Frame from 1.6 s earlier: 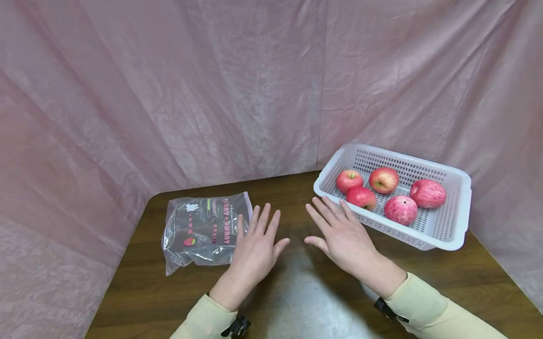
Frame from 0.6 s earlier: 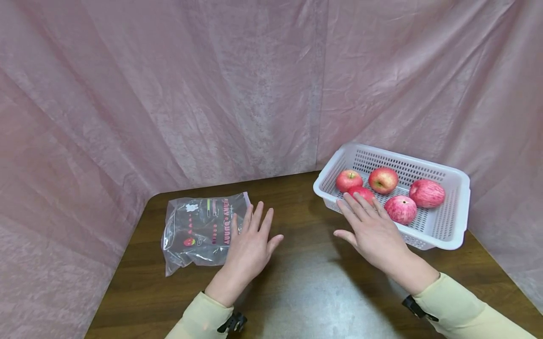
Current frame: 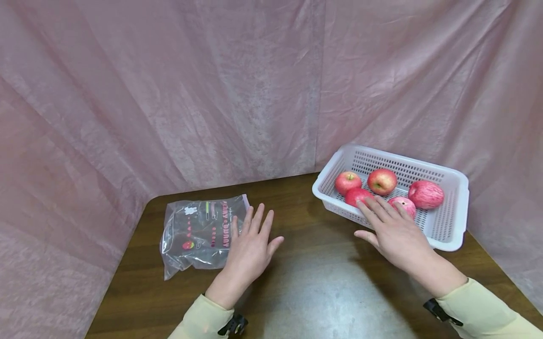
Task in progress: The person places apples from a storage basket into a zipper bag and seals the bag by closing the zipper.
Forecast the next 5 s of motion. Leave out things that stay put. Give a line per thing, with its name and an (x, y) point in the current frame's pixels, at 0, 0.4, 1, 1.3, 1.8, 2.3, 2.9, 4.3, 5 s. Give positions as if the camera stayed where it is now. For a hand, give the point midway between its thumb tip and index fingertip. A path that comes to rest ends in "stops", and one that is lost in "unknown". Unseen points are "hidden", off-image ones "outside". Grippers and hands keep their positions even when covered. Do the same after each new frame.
white plastic basket: (391, 197) (391, 197) (391, 197) (392, 195) (400, 196) (408, 198) (420, 199) (416, 194) (416, 194)
round pink striped apple: (401, 209) (401, 209) (401, 209) (401, 209) (405, 211) (408, 215) (411, 217) (399, 213) (398, 212)
red-yellow apple: (359, 200) (359, 200) (359, 200) (359, 200) (364, 197) (368, 196) (374, 193) (373, 184) (372, 185)
left hand: (276, 224) (271, 224) (262, 222) (262, 221) (259, 221) (259, 220) (258, 223) (255, 221) (252, 221)
right hand: (354, 218) (358, 219) (364, 220) (362, 218) (362, 215) (361, 212) (359, 205) (349, 190) (331, 194)

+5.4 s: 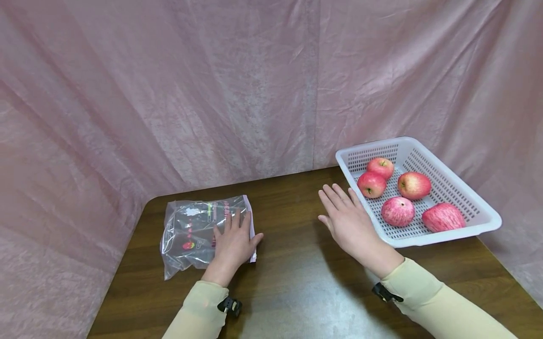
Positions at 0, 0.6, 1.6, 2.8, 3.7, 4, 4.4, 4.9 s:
clear zipper bag: (207, 234) (208, 234) (214, 234) (243, 225) (255, 215) (260, 210) (264, 209) (270, 205)
left hand: (254, 221) (254, 227) (248, 239) (269, 231) (270, 216) (269, 210) (263, 207) (262, 204)

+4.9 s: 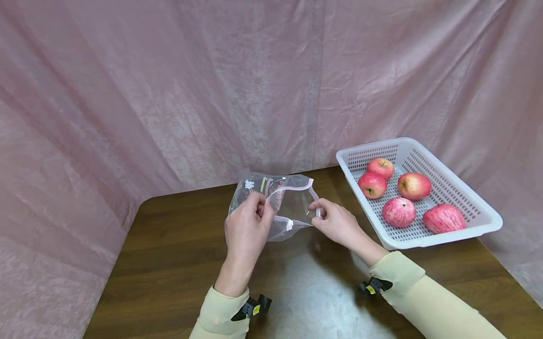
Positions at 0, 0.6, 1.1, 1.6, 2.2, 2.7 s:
clear zipper bag: (271, 205) (269, 208) (272, 208) (271, 207) (263, 218) (263, 219)
left hand: (263, 204) (270, 208) (265, 202) (275, 201) stops

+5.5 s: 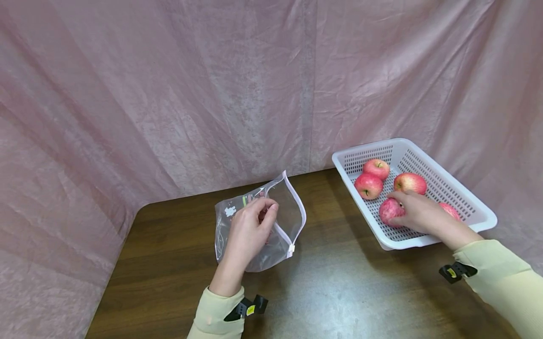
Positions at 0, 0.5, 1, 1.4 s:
round pink striped apple: (394, 213) (394, 200) (392, 181) (382, 175)
right hand: (384, 208) (384, 198) (385, 181) (377, 175)

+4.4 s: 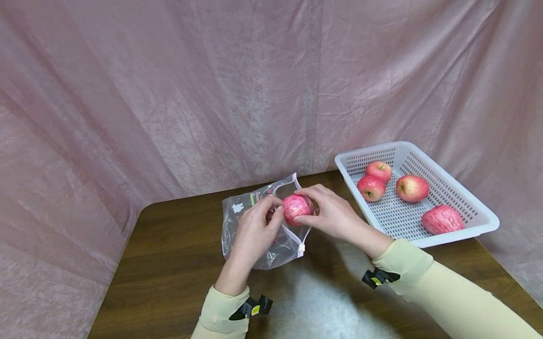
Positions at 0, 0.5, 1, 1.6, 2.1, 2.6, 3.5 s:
round pink striped apple: (297, 210) (295, 212) (295, 214) (292, 218) (290, 217) (290, 213) (269, 232)
left hand: (282, 208) (282, 208) (281, 208) (279, 206) (277, 205) (270, 205) (269, 203)
right hand: (293, 206) (292, 207) (292, 210) (296, 208) (304, 209) (306, 203) (307, 203)

